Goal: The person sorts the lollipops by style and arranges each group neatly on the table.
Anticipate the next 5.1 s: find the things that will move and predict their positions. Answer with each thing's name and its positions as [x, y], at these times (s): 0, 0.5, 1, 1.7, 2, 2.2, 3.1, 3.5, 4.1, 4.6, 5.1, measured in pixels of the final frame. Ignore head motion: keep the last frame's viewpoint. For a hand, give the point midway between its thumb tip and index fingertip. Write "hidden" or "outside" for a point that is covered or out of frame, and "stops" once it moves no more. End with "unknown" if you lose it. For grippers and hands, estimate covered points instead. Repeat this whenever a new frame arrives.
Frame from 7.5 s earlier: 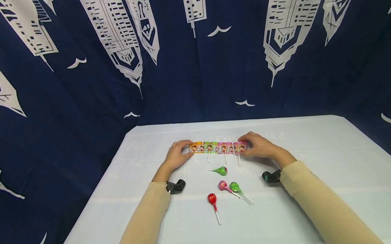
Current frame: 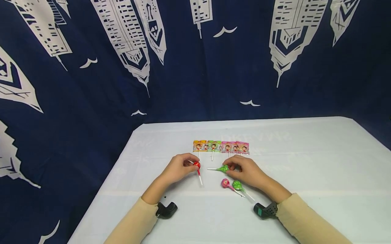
round green lollipop: [223, 169] [223, 169] [223, 169] [223, 169] [223, 169] [222, 169] [222, 166] [217, 165] [209, 165] [205, 167] [203, 166]
right hand: [229, 169] [229, 169] [229, 169] [229, 169] [229, 169] [229, 169] [228, 165] [222, 163] [214, 161] [209, 163] [208, 161]

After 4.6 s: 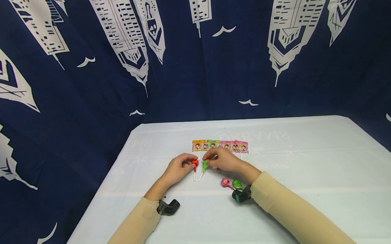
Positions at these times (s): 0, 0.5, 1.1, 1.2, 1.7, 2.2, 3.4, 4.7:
right hand: [209, 162] [207, 161] [209, 159] [210, 159] [217, 158] [225, 165] [229, 181] [227, 178]

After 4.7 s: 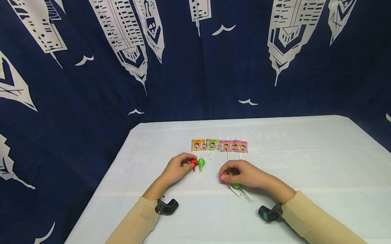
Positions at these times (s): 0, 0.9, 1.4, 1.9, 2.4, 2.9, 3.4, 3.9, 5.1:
round pink lollipop: [225, 180] [214, 164] [211, 165] stops
right hand: [226, 178] [217, 162] [214, 161] [213, 162] [212, 162] [213, 162] [213, 161] [225, 162] [237, 181]

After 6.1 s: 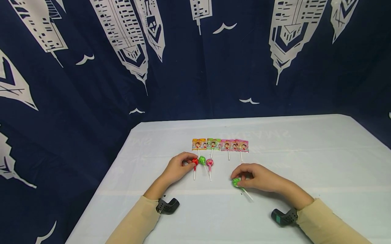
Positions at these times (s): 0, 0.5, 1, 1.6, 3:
round green lollipop: [238, 184] [237, 179] [229, 169] [219, 166] [217, 164]
right hand: [238, 182] [238, 176] [231, 167] [222, 165] [218, 163]

